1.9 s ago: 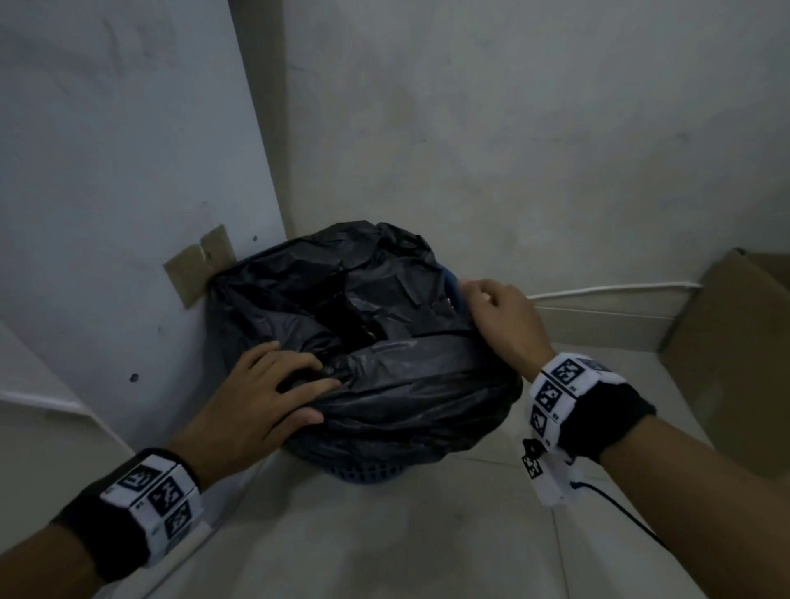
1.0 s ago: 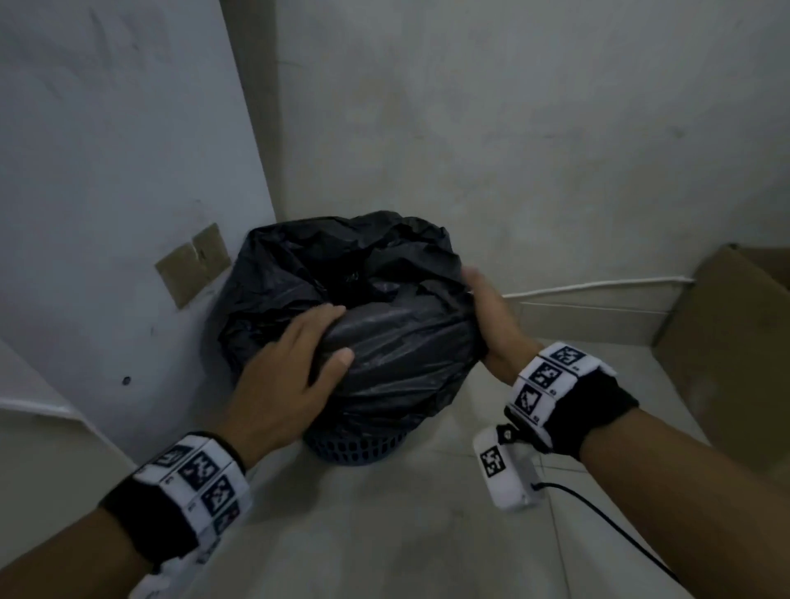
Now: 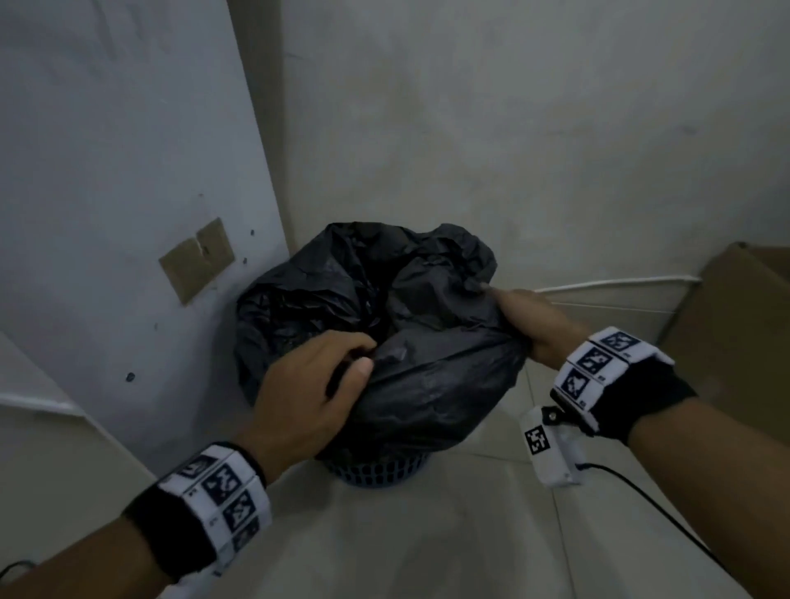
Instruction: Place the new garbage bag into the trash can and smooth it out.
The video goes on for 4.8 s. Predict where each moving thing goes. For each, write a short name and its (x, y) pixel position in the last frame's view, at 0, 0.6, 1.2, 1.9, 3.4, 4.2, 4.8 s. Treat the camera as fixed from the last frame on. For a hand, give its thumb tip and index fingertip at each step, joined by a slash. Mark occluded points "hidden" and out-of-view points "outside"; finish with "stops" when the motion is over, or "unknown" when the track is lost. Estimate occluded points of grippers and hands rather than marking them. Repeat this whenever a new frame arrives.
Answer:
black garbage bag: (389, 333) (376, 314) (375, 290) (378, 288) (367, 319) (346, 330) (333, 337)
left hand: (366, 358)/(373, 347) (279, 320)/(290, 331) (349, 281)/(361, 304) (338, 253)/(337, 241) (395, 448)/(372, 442) (258, 341)/(214, 325) (278, 367)/(324, 362)
right hand: (473, 283)/(466, 312) (477, 315)/(465, 316) (455, 308)/(443, 272) (443, 259)/(436, 278) (485, 310)/(490, 354) (464, 334)/(435, 363) (440, 319)/(415, 347)

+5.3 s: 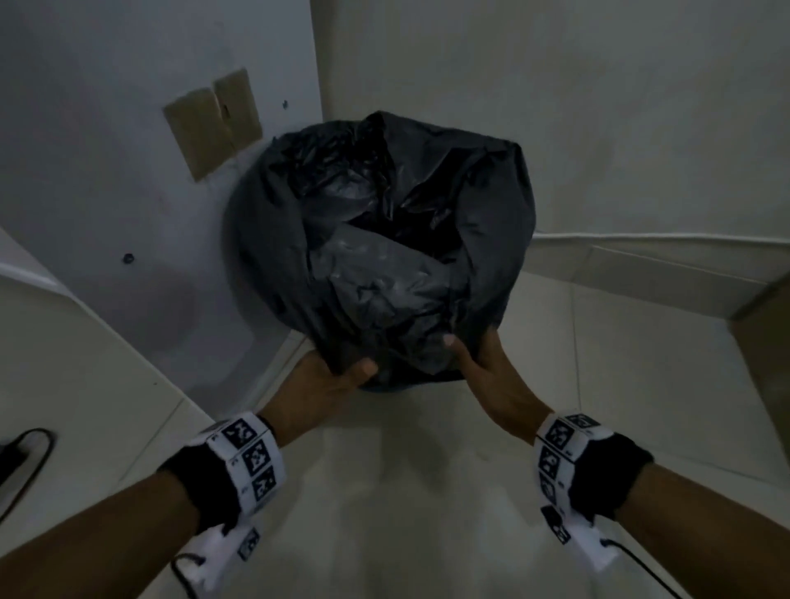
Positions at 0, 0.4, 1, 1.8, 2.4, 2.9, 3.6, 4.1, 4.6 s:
black garbage bag: (385, 249) (386, 254) (387, 255) (424, 282) (416, 287) (422, 283) (415, 251) (406, 248) (403, 256)
blue plastic mesh trash can: hidden hidden hidden hidden (415, 329) (421, 320) (425, 302) (407, 286) (409, 294)
left hand: (394, 353)/(376, 323) (353, 354)/(342, 372) (402, 384)/(391, 392) (376, 264)/(355, 293) (352, 221)/(310, 252) (397, 250)/(350, 282) (439, 326)/(412, 252) (401, 306)/(376, 236) (389, 274)/(357, 268)
right hand: (447, 323)/(465, 279) (447, 333)/(452, 343) (515, 279)/(510, 269) (551, 245)/(558, 251) (524, 243)/(522, 280) (561, 221)/(541, 261) (524, 313)/(506, 338) unknown

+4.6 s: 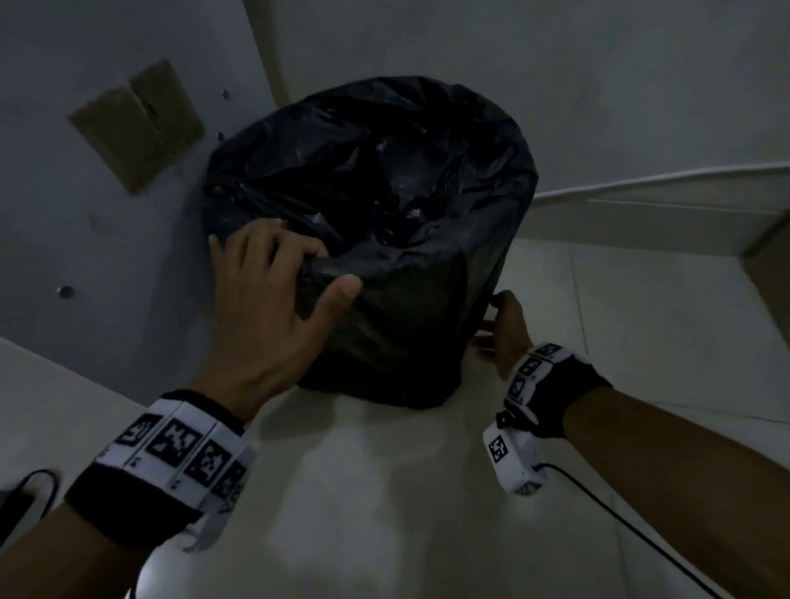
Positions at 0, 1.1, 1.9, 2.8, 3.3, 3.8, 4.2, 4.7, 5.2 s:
black garbage bag: (377, 241) (370, 251) (370, 247) (378, 250) (377, 249) (379, 250) (374, 267) (367, 264) (356, 278)
blue plastic mesh trash can: (380, 284) (378, 294) (368, 289) (385, 295) (378, 292) (383, 284) (384, 294) (381, 297) (361, 313)
left hand: (351, 266)/(322, 263) (328, 261)/(339, 239) (324, 275)/(289, 256) (288, 254)/(300, 219) (368, 285)/(325, 280) (390, 295)/(362, 260) (351, 253)/(352, 222) (319, 255)/(322, 257) (252, 224)/(260, 234)
right hand: (491, 296)/(474, 304) (490, 338)/(473, 351) (472, 362)/(475, 368) (496, 296)/(483, 312) (466, 330)/(465, 329) (483, 333)/(481, 346) (466, 312)/(446, 330) (464, 338)/(466, 342) (523, 253)/(509, 264)

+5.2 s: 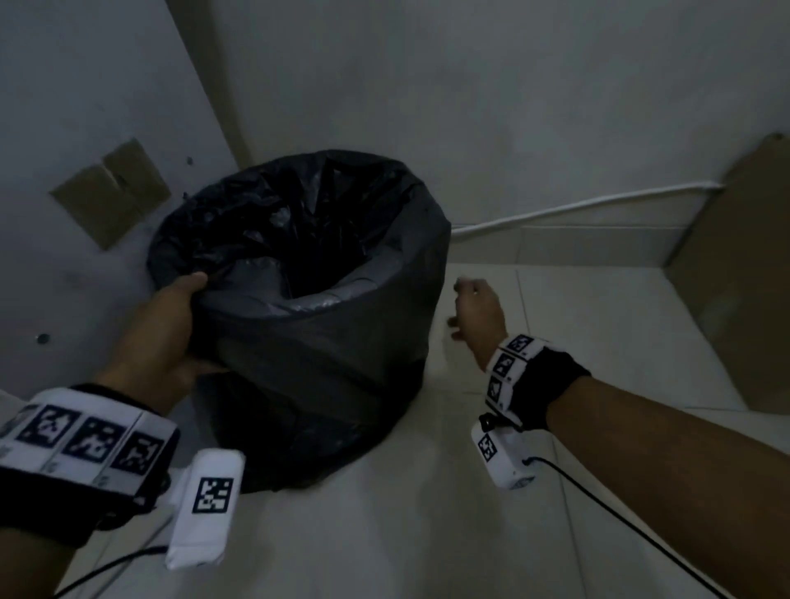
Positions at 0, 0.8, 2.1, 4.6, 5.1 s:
black garbage bag: (309, 309) (350, 276) (393, 322) (455, 326) (525, 373)
blue plastic mesh trash can: (315, 340) (351, 292) (388, 341) (446, 360) (526, 403)
left hand: (210, 268)/(220, 276) (238, 277)/(231, 290) (250, 278)/(267, 294) (310, 233)/(307, 272) (328, 253)/(319, 301)
right hand: (457, 276)/(450, 287) (391, 317)/(382, 268) (412, 326)/(408, 329) (401, 318)/(420, 318) unknown

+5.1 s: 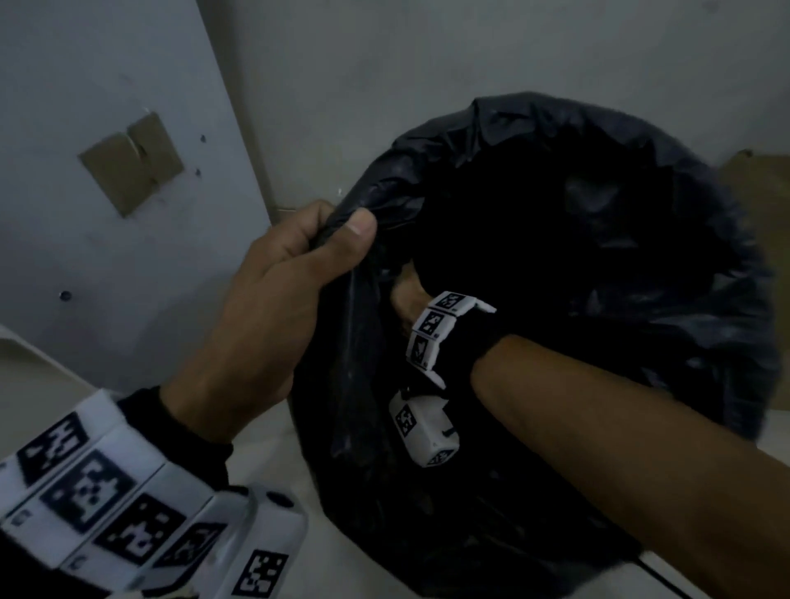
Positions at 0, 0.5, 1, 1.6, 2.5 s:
black garbage bag: (531, 321) (439, 296) (370, 281) (323, 288) (331, 208)
blue plastic mesh trash can: (531, 346) (439, 321) (372, 301) (326, 315) (333, 234)
left hand: (368, 215)/(356, 258) (310, 204)/(311, 240) (246, 187)/(274, 201) (224, 203)/(191, 242) (272, 172)/(252, 201)

